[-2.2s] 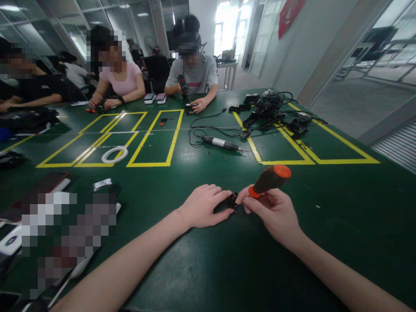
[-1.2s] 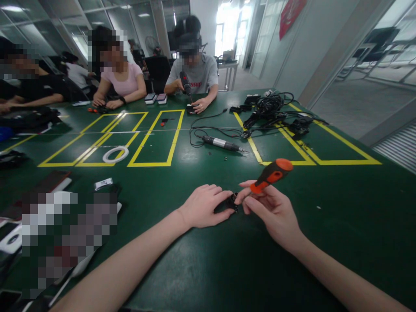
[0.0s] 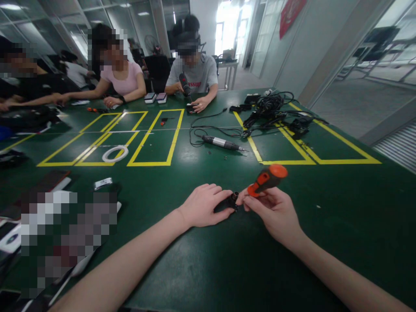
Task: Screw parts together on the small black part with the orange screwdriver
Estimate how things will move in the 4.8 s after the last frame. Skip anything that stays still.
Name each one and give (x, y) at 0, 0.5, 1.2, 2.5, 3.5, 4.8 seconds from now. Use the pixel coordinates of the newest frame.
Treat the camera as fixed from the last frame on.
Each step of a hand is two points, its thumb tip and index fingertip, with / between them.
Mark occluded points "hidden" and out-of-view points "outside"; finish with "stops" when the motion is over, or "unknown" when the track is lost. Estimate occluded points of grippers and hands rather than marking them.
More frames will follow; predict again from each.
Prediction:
orange and black screwdriver: (264, 180) (272, 177) (265, 180) (260, 176) (260, 172) (265, 180)

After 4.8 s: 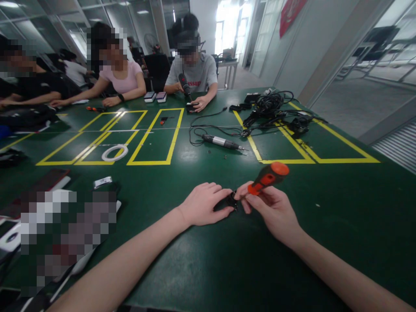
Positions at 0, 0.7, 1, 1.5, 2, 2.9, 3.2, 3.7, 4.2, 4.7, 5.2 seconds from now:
orange and black screwdriver: (265, 179) (261, 177) (266, 188) (262, 190) (266, 186) (261, 184) (259, 184) (251, 191) (259, 186) (267, 176) (262, 169)
right hand: (245, 192)/(243, 199) (245, 192)/(241, 200) (245, 196)/(243, 197) (243, 198)/(242, 201) (244, 197)/(241, 204) (246, 196)/(238, 203) (244, 197)/(237, 201) (238, 199)/(240, 203) (238, 197)/(243, 202) (239, 192)/(247, 199) (240, 192)/(242, 196)

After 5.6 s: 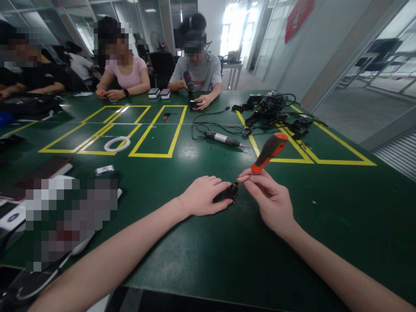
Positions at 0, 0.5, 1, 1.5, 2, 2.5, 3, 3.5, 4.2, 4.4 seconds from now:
orange and black screwdriver: (266, 156) (263, 173) (264, 177) (255, 168) (265, 157) (265, 171) (273, 167) (268, 171) (267, 166) (268, 165)
right hand: (242, 181)/(239, 185) (238, 186)/(244, 193) (237, 188)/(244, 194) (238, 187)/(239, 191) (243, 182)/(237, 188) (238, 187)/(240, 186) (244, 182)/(246, 187) (242, 186)/(242, 186) (239, 185)/(244, 189) (242, 183)/(243, 183)

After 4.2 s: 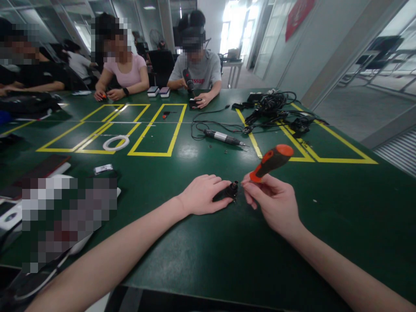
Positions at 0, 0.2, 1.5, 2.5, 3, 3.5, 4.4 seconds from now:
orange and black screwdriver: (268, 165) (268, 163) (272, 166) (264, 171) (258, 167) (266, 181) (282, 173)
right hand: (239, 183)/(244, 187) (242, 181)/(243, 181) (241, 182)/(246, 188) (241, 185)/(241, 189) (244, 183)/(242, 187) (241, 190)/(241, 193) (248, 182)/(247, 189)

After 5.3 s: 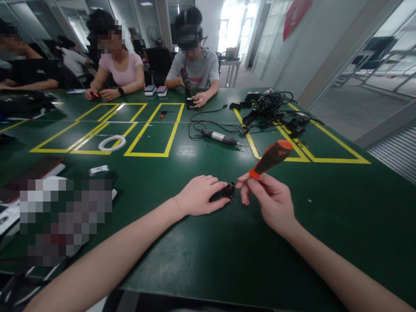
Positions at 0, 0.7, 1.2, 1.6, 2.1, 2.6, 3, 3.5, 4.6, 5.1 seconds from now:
right hand: (246, 179)/(240, 183) (243, 183)/(244, 186) (244, 182)/(244, 185) (248, 181)/(240, 181) (244, 180)/(239, 182) (244, 182)/(240, 187) (238, 184)/(243, 187) (240, 182)/(243, 180) stops

